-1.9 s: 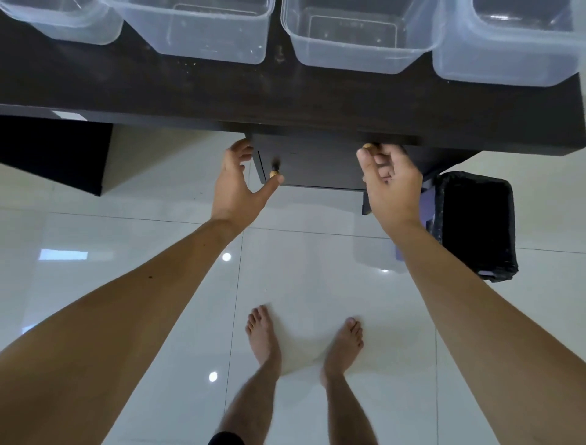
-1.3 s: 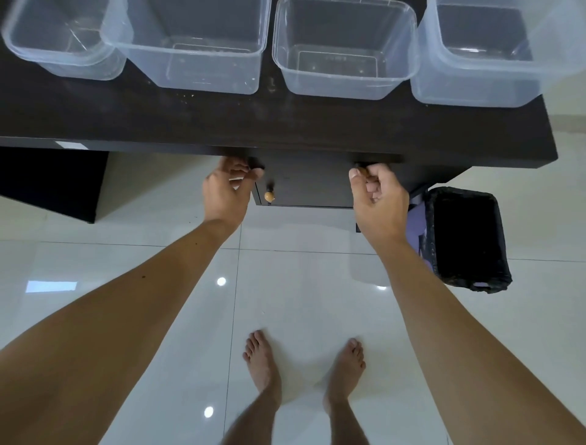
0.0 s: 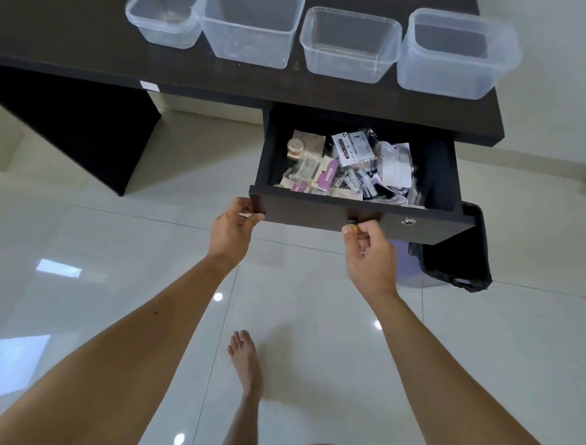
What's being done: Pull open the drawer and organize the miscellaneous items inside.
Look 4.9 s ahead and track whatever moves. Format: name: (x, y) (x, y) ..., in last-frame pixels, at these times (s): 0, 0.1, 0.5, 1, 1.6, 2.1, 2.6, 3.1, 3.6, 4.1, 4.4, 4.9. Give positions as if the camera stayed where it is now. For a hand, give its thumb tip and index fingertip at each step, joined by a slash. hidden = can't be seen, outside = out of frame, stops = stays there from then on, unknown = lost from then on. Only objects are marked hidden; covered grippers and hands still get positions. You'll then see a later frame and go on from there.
black drawer with wooden knob: (359, 179) (359, 183) (357, 185) (356, 189) (354, 196) (359, 191) stops
bunch of clear and purple empty wrappers: (410, 195) (410, 195) (410, 195) (410, 195) (410, 195) (410, 195) (420, 207) (428, 216) (430, 202) (394, 169) (367, 172) (344, 166)
left hand: (258, 212)/(253, 207) (257, 216)/(252, 211) (253, 220)/(251, 215) (251, 232)/(249, 222) (252, 245)/(250, 237) (250, 199)/(232, 183) (335, 190)/(334, 176) (355, 177)/(339, 150) (354, 177)/(352, 172) (352, 168)/(344, 164) (359, 173)/(348, 159) (332, 170)/(331, 144)
right hand: (347, 227)/(352, 237) (347, 233)/(351, 242) (348, 237)/(351, 243) (349, 249)/(352, 257) (352, 271)/(351, 261) (386, 238)/(391, 226) (405, 206)/(412, 195) (419, 220)/(404, 203) (419, 195)/(420, 191) (402, 154)/(405, 151) (378, 162)/(384, 159) (377, 227)/(387, 227)

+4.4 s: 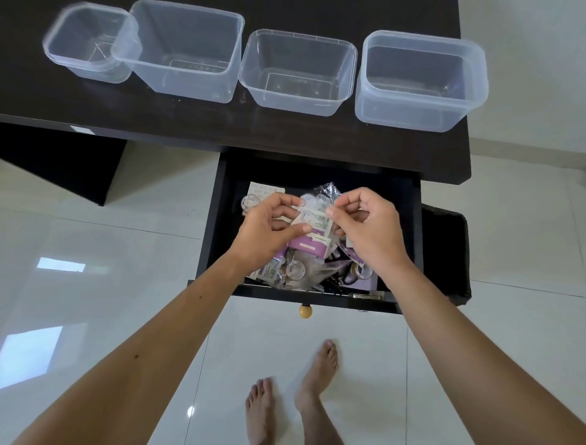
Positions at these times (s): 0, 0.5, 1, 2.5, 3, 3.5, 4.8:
bunch of clear and purple empty wrappers: (312, 229) (292, 218) (294, 216) (289, 213) (306, 227) (301, 225) (289, 221)
left hand: (309, 224)/(301, 204) (285, 215)/(282, 188) (285, 216)/(284, 205) (280, 216)/(284, 208) (294, 212)/(303, 211) (298, 226)/(295, 200) (294, 221)/(296, 199)
right hand: (331, 210)/(337, 207) (331, 277)/(344, 274) (348, 254)/(349, 246) (357, 242)/(357, 242) (330, 203)/(326, 203) (352, 219)/(351, 216) (325, 216)/(332, 200)

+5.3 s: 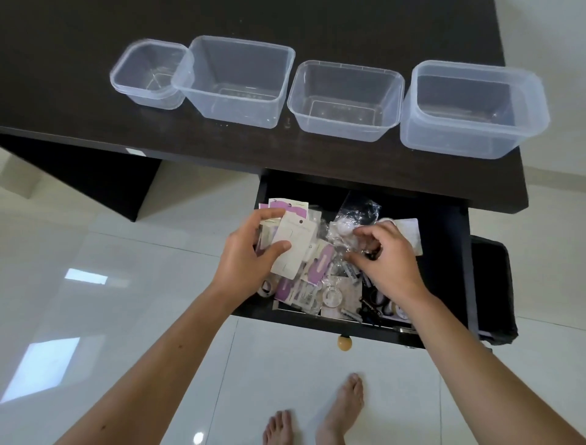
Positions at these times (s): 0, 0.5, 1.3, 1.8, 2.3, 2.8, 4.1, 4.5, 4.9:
bunch of clear and purple empty wrappers: (289, 239) (285, 241) (275, 239) (272, 238) (273, 239) (277, 240) (277, 240) (280, 235) (283, 235)
left hand: (287, 241)/(283, 213) (282, 243)/(275, 215) (273, 245)/(263, 216) (273, 245)/(267, 220) (272, 247)/(267, 223) (274, 246)/(270, 223) (271, 245)/(274, 231) (272, 239)/(275, 222) (284, 246)/(275, 223)
right hand: (345, 256)/(353, 235) (356, 237)/(356, 230) (318, 250)/(319, 234) (317, 262)/(342, 231) (340, 257)/(338, 252) (367, 233)/(362, 229) (348, 260)/(349, 261) (365, 233)/(363, 221) (326, 242)/(331, 232)

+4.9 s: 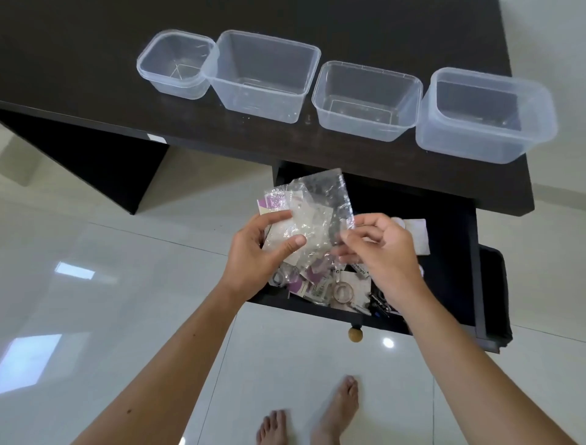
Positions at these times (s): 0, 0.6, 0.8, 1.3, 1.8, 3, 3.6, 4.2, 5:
bunch of clear and purple empty wrappers: (302, 225) (297, 224) (296, 225) (255, 214) (254, 217) (362, 220) (488, 268) (495, 295) (441, 286)
left hand: (305, 235)/(294, 213) (291, 243)/(287, 212) (289, 243)/(271, 190) (255, 237)/(251, 209) (249, 239)/(245, 213) (367, 230)/(366, 205) (541, 280)/(521, 223) (556, 300)/(538, 266) (502, 293)/(477, 270)
right hand: (344, 233)/(349, 225) (316, 252)/(323, 241) (329, 253)/(335, 242) (314, 263)/(330, 243) (343, 251)/(339, 237) (391, 229)/(401, 220) (556, 282)/(566, 256) (568, 307)/(581, 288) (521, 288)/(530, 271)

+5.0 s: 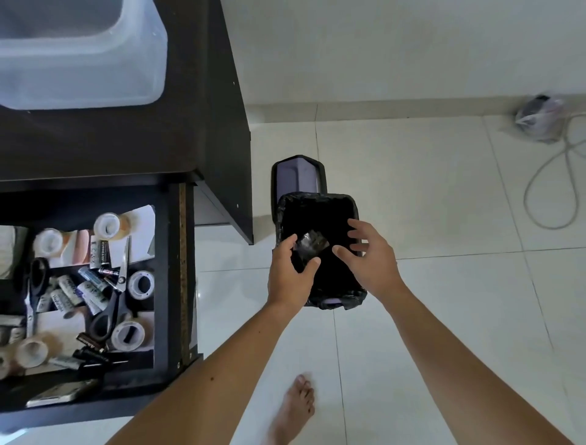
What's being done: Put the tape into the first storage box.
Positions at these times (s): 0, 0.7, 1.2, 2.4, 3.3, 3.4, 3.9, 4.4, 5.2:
bunch of small orange tape rolls: (49, 242) (49, 242) (49, 242) (32, 310) (45, 334) (44, 333) (49, 343) (59, 342) outside
stack of small tan tape rolls: (110, 227) (110, 227) (109, 225) (154, 294) (159, 300) (151, 302) (130, 295) (127, 290) (73, 308)
left hand: (317, 258)/(295, 235) (99, 253)/(110, 219) (24, 262)/(23, 232) (8, 338)/(15, 326) (31, 370)/(64, 334) (32, 363)/(62, 333) (24, 371)/(63, 339) (30, 362)/(70, 334) outside
right hand: (334, 246)/(349, 221) (188, 220)/(204, 181) (61, 273)/(63, 246) (110, 338)/(84, 334) (107, 339)/(85, 338) (96, 325)/(78, 327) (83, 309)/(46, 322) (74, 341)/(53, 315) (8, 353)/outside

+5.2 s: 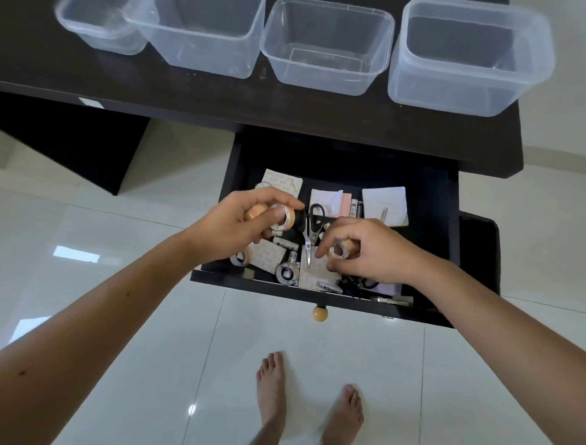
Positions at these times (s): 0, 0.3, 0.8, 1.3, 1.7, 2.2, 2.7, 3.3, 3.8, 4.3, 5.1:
bunch of small orange tape rolls: (273, 217) (241, 232) (214, 230) (210, 223) (183, 217) (181, 225) (231, 185) (263, 192) (278, 200) (305, 228) (383, 240)
stack of small tan tape rolls: (342, 249) (308, 256) (303, 258) (298, 263) (260, 250) (245, 254) (294, 238) (356, 241) (375, 224) (404, 224) (471, 237)
left hand: (282, 211)/(301, 208) (258, 230)/(261, 228) (229, 222)/(232, 225) (235, 248)/(227, 216) (206, 236)/(203, 204) (207, 243)/(193, 216) (254, 205)/(245, 194) (263, 210)/(281, 182) (283, 220)/(290, 195) (322, 245)/(334, 230) (390, 258)/(395, 227)
right hand: (326, 266)/(317, 256) (298, 279)/(278, 262) (293, 277)/(290, 262) (293, 278)/(269, 262) (259, 262)/(233, 253) (248, 259)/(238, 253) (286, 252)/(270, 233) (342, 258)/(330, 236) (361, 237)/(355, 217) (388, 240)/(380, 226) (440, 254)/(441, 237)

